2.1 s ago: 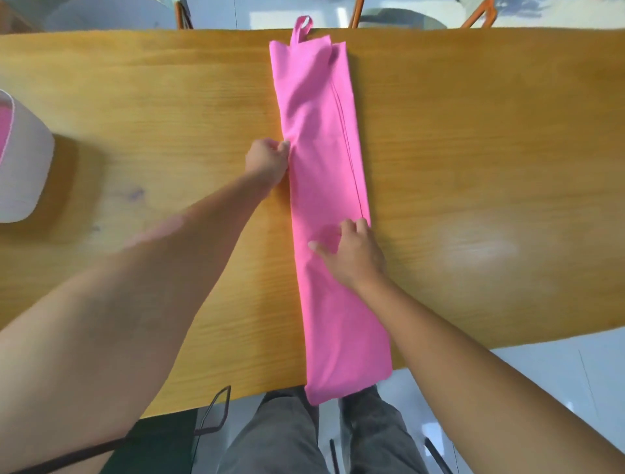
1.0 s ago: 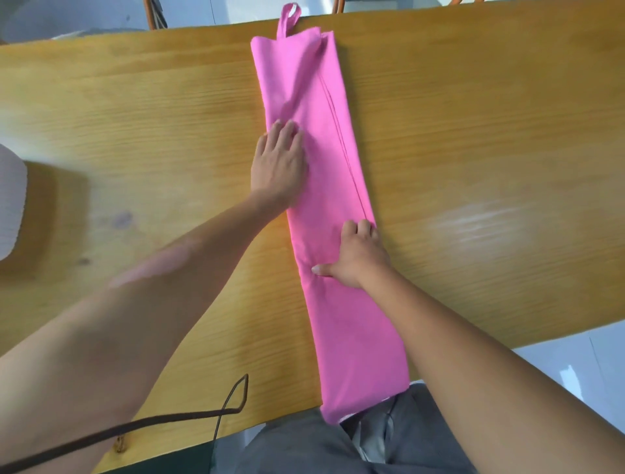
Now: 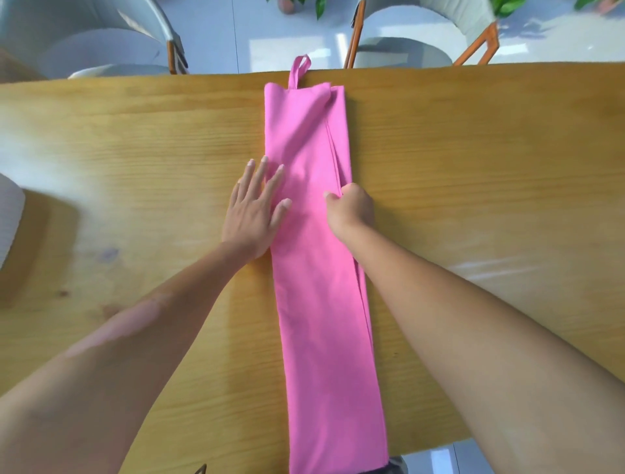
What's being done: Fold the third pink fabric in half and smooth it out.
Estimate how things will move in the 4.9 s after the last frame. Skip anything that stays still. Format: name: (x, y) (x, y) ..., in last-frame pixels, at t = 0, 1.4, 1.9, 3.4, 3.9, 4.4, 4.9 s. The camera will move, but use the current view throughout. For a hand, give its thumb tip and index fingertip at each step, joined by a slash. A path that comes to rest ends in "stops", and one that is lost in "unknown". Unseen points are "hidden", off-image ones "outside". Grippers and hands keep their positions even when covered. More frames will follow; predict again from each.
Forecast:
pink fabric with loop strap: (317, 264) (321, 265) (322, 272) (346, 271) (340, 278) (353, 315) (361, 332)
left hand: (287, 199)/(279, 168) (283, 202)/(261, 173) (284, 201)/(261, 172) (389, 228)/(379, 188) (354, 354)/(355, 316) (321, 460)/(292, 434) outside
right hand: (331, 190)/(342, 196) (348, 248)/(360, 261) (348, 319)/(379, 330) (372, 408)/(360, 362) (340, 445)/(359, 383) (379, 458)/(403, 446) (399, 473)/outside

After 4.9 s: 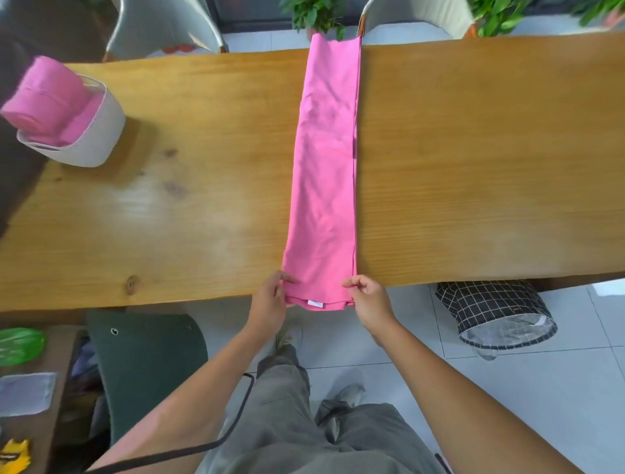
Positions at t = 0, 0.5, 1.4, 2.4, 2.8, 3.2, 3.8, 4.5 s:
pink fabric with loop strap: (325, 176) (326, 160) (318, 155) (324, 139) (326, 141) (327, 130) (330, 126) (332, 108)
left hand: (274, 292)/(293, 287) (298, 271)/(296, 276) (284, 282)/(297, 272) (294, 230)/(299, 231) (289, 252)/(300, 240) (301, 224)/(304, 214) (293, 230)/(310, 211) (297, 201)/(312, 171)
right hand: (355, 292)/(342, 287) (340, 283)/(344, 285) (334, 280)/(334, 268) (334, 238)/(342, 234) (337, 238)/(332, 235) (333, 228)/(339, 218) (335, 224)/(337, 207) (343, 171)/(347, 168)

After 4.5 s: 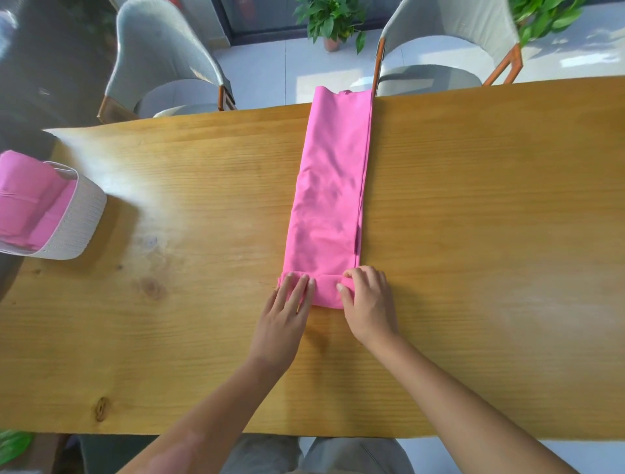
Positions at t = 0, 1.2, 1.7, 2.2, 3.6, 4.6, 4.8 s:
pink fabric with loop strap: (329, 203) (327, 203) (326, 193) (329, 177) (322, 240) (311, 255) (308, 255)
left hand: (284, 322)/(304, 282) (310, 270)/(295, 258) (289, 281)/(303, 256) (297, 243)/(311, 216) (303, 262)/(294, 257) (306, 294)/(291, 271) (304, 278)/(288, 274)
right hand: (341, 284)/(347, 277) (346, 294)/(346, 262) (339, 272)/(346, 247) (338, 218)/(345, 209) (333, 265)/(349, 241) (344, 288)/(341, 250) (337, 273)/(340, 251)

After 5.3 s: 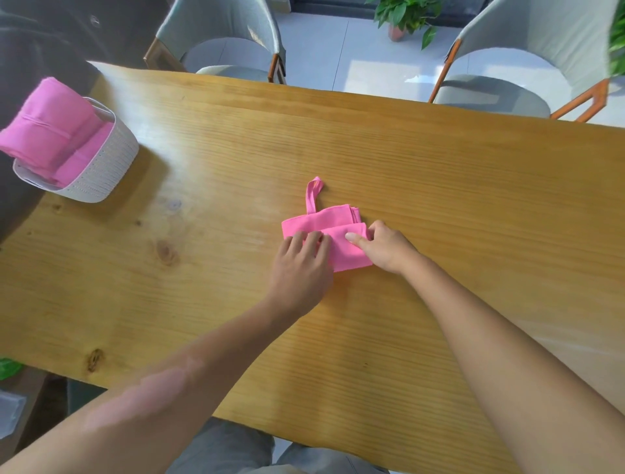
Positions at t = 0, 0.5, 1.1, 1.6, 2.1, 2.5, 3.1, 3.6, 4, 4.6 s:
pink fabric with loop strap: (330, 242) (330, 232) (323, 207) (305, 220) (136, 222) outside outside outside outside outside
left hand: (318, 263)/(320, 241) (324, 269)/(316, 223) (313, 231)/(305, 188) (306, 248)/(299, 206) (166, 237)/(186, 193) outside outside outside outside outside
right hand: (346, 234)/(367, 238) (346, 258)/(347, 216) (329, 214)/(346, 193) (348, 176)/(340, 200) (166, 232)/(186, 191) outside outside unknown

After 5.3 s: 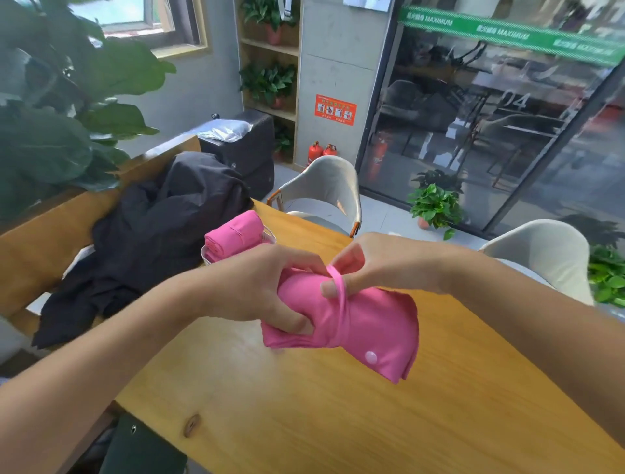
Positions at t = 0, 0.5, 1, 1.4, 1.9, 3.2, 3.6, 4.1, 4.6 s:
pink fabric with loop strap: (344, 318) (330, 312) (278, 264) (276, 269) (282, 280) (307, 311) stops
rolled pink fabric: (234, 235) (234, 235) (234, 235) (236, 233) (240, 255) (219, 280) stops
white plastic basket: (239, 251) (239, 251) (239, 251) (239, 251) (239, 251) (264, 304) stops
rolled pink fabric: hidden hidden hidden (174, 191) (174, 191) (236, 265) (240, 277) (242, 285) (245, 291)
rolled pink fabric: (245, 257) (245, 257) (245, 257) (245, 257) (245, 257) (277, 313) stops
left hand: (313, 328)/(331, 286) (318, 325)/(311, 297) (271, 282)/(268, 267) (244, 229)/(224, 214) (238, 260)/(240, 248) (262, 280)/(261, 273) (270, 282)/(272, 275) (254, 291)/(259, 281) (259, 321)/(258, 280)
right hand: (311, 286)/(327, 296) (328, 243)/(338, 253) (265, 247)/(299, 262) (266, 254)/(281, 269) (272, 267)/(286, 274) (271, 297)/(286, 288) (266, 305)/(273, 282) (267, 314)/(275, 281) (280, 327)/(275, 282)

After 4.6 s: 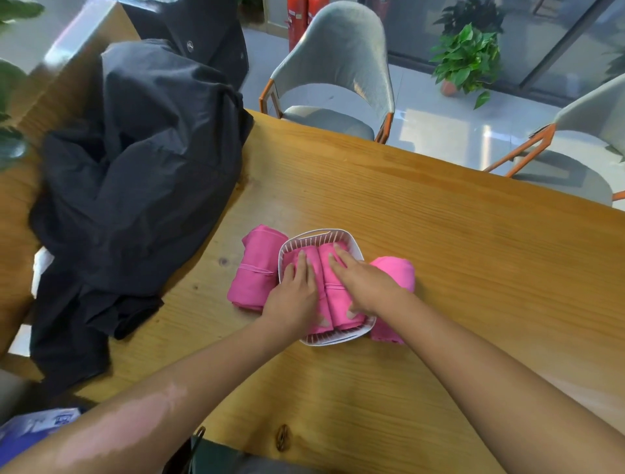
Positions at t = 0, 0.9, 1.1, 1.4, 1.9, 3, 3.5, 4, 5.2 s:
pink fabric with loop strap: (394, 288) (390, 298) (389, 297) (400, 268) (347, 281) (346, 276) (345, 282) (342, 282) (310, 243)
rolled pink fabric: (257, 268) (262, 268) (262, 268) (253, 259) (301, 280) (309, 277) (310, 284) (307, 284) (275, 233)
white plastic basket: (325, 287) (326, 290) (326, 290) (326, 290) (326, 290) (326, 290) (326, 290) (326, 290) (290, 257)
left hand: (327, 311)/(309, 254) (270, 258)/(250, 246) (285, 271)/(250, 248) (271, 263)/(238, 248) (319, 276)/(284, 263) (313, 267)/(285, 245) (312, 269)/(283, 236) (320, 261)/(307, 231) (278, 208)/(268, 196)
right hand: (356, 313)/(331, 250) (370, 291)/(417, 279) (370, 294)/(412, 281) (383, 266)/(420, 256) (340, 274)/(353, 269) (333, 272)/(367, 251) (330, 278)/(360, 235) (335, 265)/(334, 231) (318, 224)/(337, 224)

